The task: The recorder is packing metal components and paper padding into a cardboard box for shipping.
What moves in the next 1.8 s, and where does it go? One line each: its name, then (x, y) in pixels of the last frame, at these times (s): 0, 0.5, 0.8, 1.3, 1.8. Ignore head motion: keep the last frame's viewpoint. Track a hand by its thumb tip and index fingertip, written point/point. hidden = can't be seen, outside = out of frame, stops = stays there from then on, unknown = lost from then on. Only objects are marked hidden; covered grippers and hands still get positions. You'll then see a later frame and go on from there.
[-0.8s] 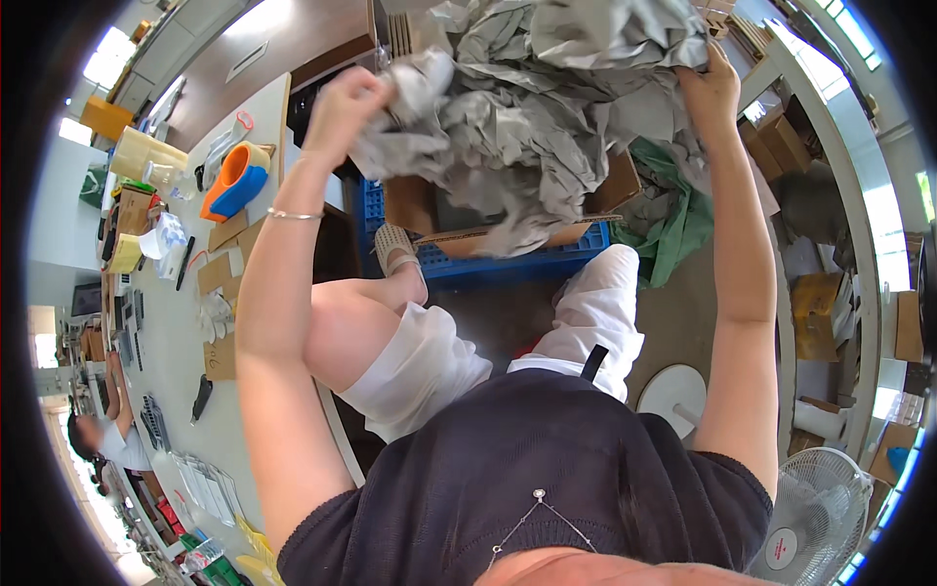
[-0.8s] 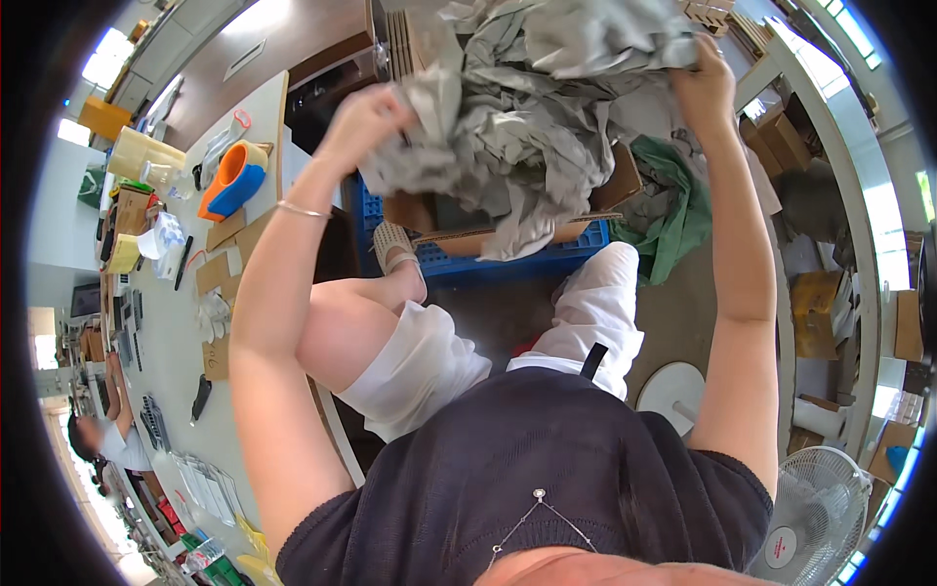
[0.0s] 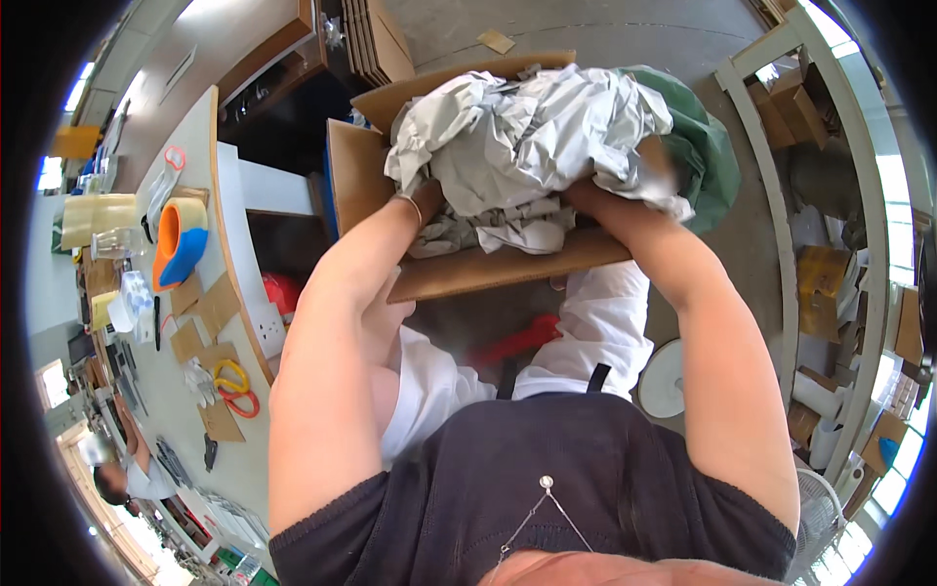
crumpled gray packing paper: (524, 151) (528, 140) (531, 124) (550, 147) (531, 128)
left hand: (445, 194)/(451, 183) (492, 223)/(488, 197) (495, 217)/(499, 178) (472, 231)/(482, 210) (479, 238)/(490, 207)
right hand: (540, 193)/(529, 184) (561, 179)/(546, 166) (602, 149)/(582, 130) (584, 189)/(569, 182) (583, 198)/(571, 187)

